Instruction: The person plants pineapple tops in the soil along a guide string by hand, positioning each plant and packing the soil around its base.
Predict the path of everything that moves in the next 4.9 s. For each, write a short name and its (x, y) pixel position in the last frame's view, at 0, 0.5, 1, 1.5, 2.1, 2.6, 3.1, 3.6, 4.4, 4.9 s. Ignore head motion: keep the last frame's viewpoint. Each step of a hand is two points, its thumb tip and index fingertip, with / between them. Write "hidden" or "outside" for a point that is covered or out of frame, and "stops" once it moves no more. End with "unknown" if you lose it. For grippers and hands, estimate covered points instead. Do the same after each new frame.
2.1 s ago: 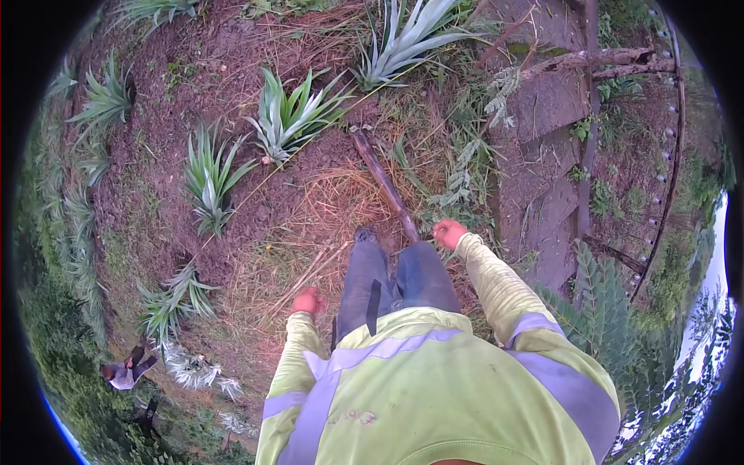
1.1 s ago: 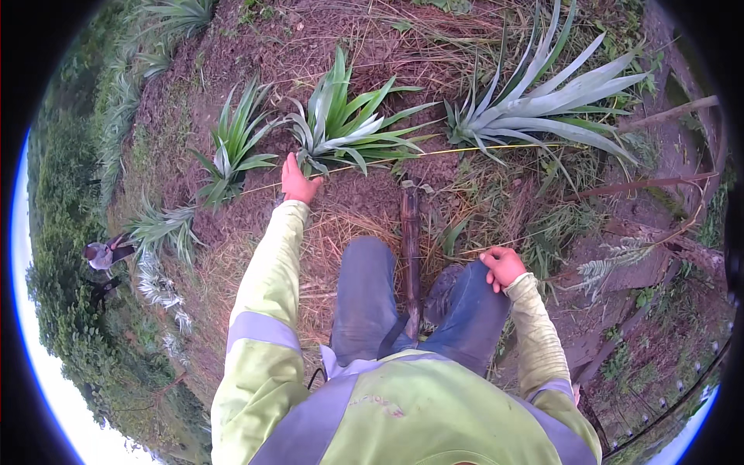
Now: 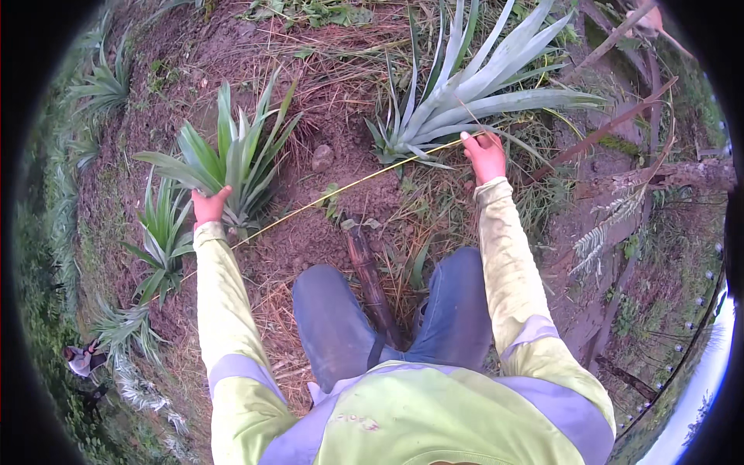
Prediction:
large grey-green pineapple top: (448, 102) (448, 102) (438, 98) (439, 92) (447, 91) (446, 95) (428, 88) (427, 93) (408, 75) (395, 47)
left hand: (229, 186)/(200, 182) (374, 253)/(341, 246) (390, 261)/(363, 250) (361, 211)/(336, 196) (402, 212)/(377, 175) (392, 163)/(387, 149) (360, 224)/(354, 219) (318, 235)/(287, 221) (392, 159)/(377, 134) (409, 64)/(366, 33)
right hand: (464, 134)/(478, 133) (469, 128)/(478, 132) (451, 79)/(456, 86) (456, 93)/(460, 85) (456, 91)/(459, 85) (469, 108)/(471, 95) (454, 98)/(452, 85) (442, 91)/(445, 80) (422, 87)/(426, 83) (390, 99)/(399, 92)

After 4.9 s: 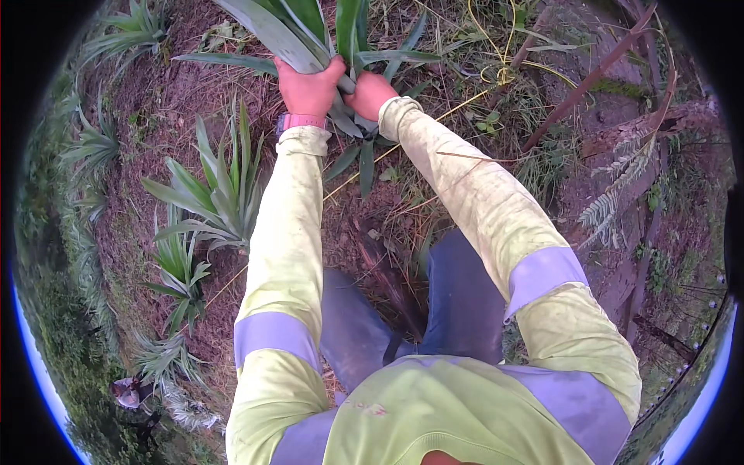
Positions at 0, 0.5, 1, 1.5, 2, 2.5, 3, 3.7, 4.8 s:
large grey-green pineapple top: (325, 46) (324, 79) (317, 92) (337, 94) (338, 117) (315, 97) (315, 96) (316, 96) (319, 89)
clump of dry grass and soil: hidden hidden hidden hidden hidden (318, 258) (498, 68) hidden hidden
left hand: (346, 59)/(294, 42) (311, 75)/(292, 66) (292, 87)/(277, 80) (312, 78)/(298, 65) (302, 84)/(285, 69) (289, 87)/(275, 81) (293, 95)/(276, 88) (300, 99)/(288, 95) (317, 92)/(302, 84)
right hand: (344, 98)/(353, 87) (373, 216)/(366, 209) (401, 146)/(398, 133) (327, 244)/(313, 231) (327, 269)/(316, 264) (336, 272)/(320, 269) (487, 72)/(491, 56) (423, 171)/(430, 136) (389, 164)/(388, 136)

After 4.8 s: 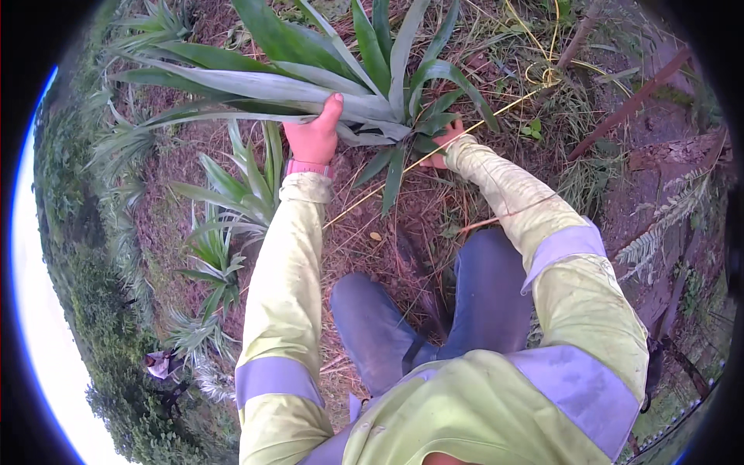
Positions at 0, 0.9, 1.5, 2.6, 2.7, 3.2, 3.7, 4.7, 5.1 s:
large grey-green pineapple top: (343, 93) (332, 99) (352, 89) (360, 88) (337, 89) (347, 65) (354, 49) (428, 74) (411, 81)
left hand: (341, 96)/(325, 88) (340, 97)/(323, 85) (341, 88)/(322, 77) (333, 104)/(312, 91) (341, 106)/(320, 94) (379, 97)/(365, 86) (373, 88)/(351, 73) (401, 122)/(388, 108) (401, 159)/(398, 129)
right hand: (426, 164)/(425, 133) (343, 223)/(349, 173) (348, 204)/(352, 192) (434, 127)/(434, 111) (434, 135)/(433, 120) (439, 146)/(437, 124) (374, 105)/(392, 58) (431, 99)/(442, 87) (426, 110)/(420, 95)

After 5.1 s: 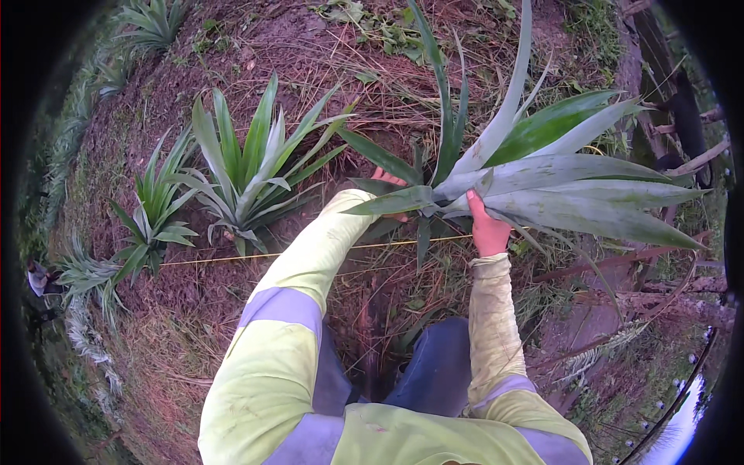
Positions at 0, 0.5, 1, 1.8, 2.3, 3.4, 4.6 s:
large grey-green pineapple top: (494, 177) (477, 168) (472, 184) (476, 177) (446, 174) (465, 177) (465, 177)
broad green pineapple top: (242, 180) (242, 180) (242, 180) (242, 180) (242, 180) (236, 179) (202, 200)
left hand: (405, 219)/(416, 191) (413, 236)/(410, 190) (410, 221)/(410, 190) (425, 223)/(421, 192) (425, 217)/(419, 190) (252, 210)/(233, 194) (197, 218)/(191, 212)
right hand: (474, 199)/(475, 184) (456, 182)/(463, 179) (454, 201)/(461, 193) (443, 220)/(460, 205) (421, 217)/(432, 197) (261, 204)/(277, 189) (244, 202)/(252, 197)

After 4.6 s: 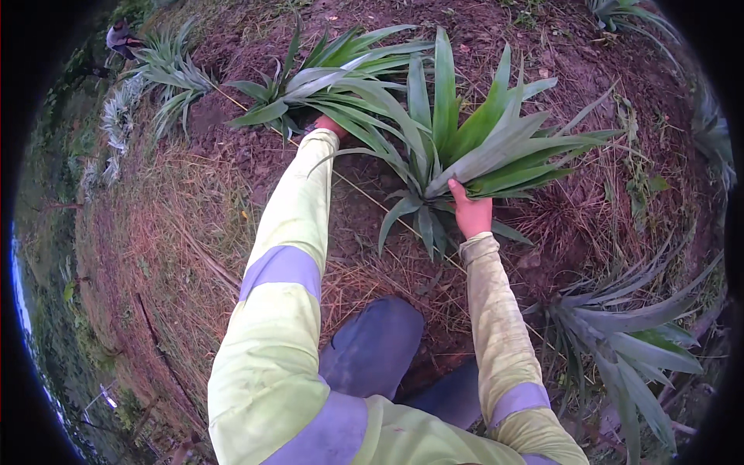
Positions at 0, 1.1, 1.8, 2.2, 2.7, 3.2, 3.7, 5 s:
broad green pineapple top: (456, 157) (464, 181) (447, 179) (443, 195) (426, 191) (426, 190) (425, 190) (430, 167)
left hand: (379, 132)/(375, 120) (373, 223)/(357, 210) (435, 223)/(428, 196) (454, 231)/(449, 207) (433, 200)/(418, 182) (432, 203)/(421, 189) (432, 208)/(420, 190) (442, 192)/(435, 179)
right hand: (469, 188)/(473, 188) (452, 197)/(463, 189) (435, 209)/(456, 187) (438, 216)/(447, 197) (525, 163)/(526, 157) (465, 169)/(468, 159) (448, 151)/(442, 146) (452, 256)/(454, 228)

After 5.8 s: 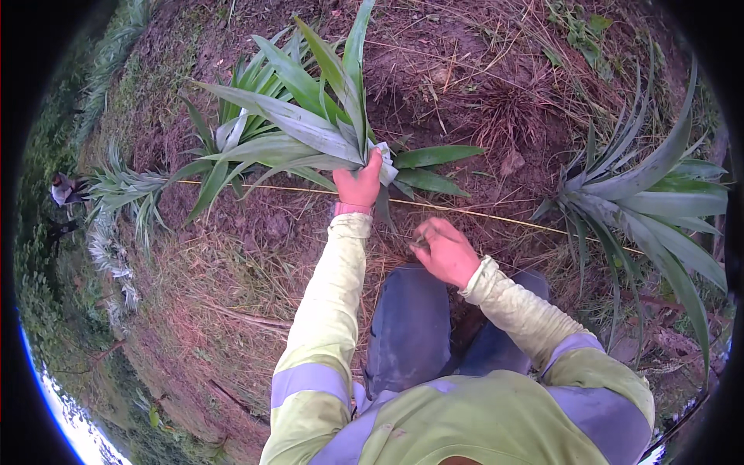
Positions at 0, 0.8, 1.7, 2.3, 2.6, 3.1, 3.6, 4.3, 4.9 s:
broad green pineapple top: (331, 137) (390, 131) (406, 148) (386, 149) (372, 157) stops
small green and white pineapple top: (238, 126) (238, 126) (238, 126) (238, 126) (238, 126) (238, 126) (238, 126) (238, 126) (259, 124)
left hand: (382, 150)/(372, 142) (402, 153)/(390, 144) (395, 178)/(387, 154) (363, 338)/(335, 321) outside outside outside (153, 224)/(158, 180) (247, 154)/(243, 105)
right hand: (418, 246)/(423, 224) (377, 180)/(397, 158) (396, 176)/(399, 152) (403, 189)/(407, 167) (438, 303)/(444, 268) (498, 355)/(519, 334) (260, 278)/(283, 262) (197, 246)/(224, 237) (220, 226)/(237, 215)

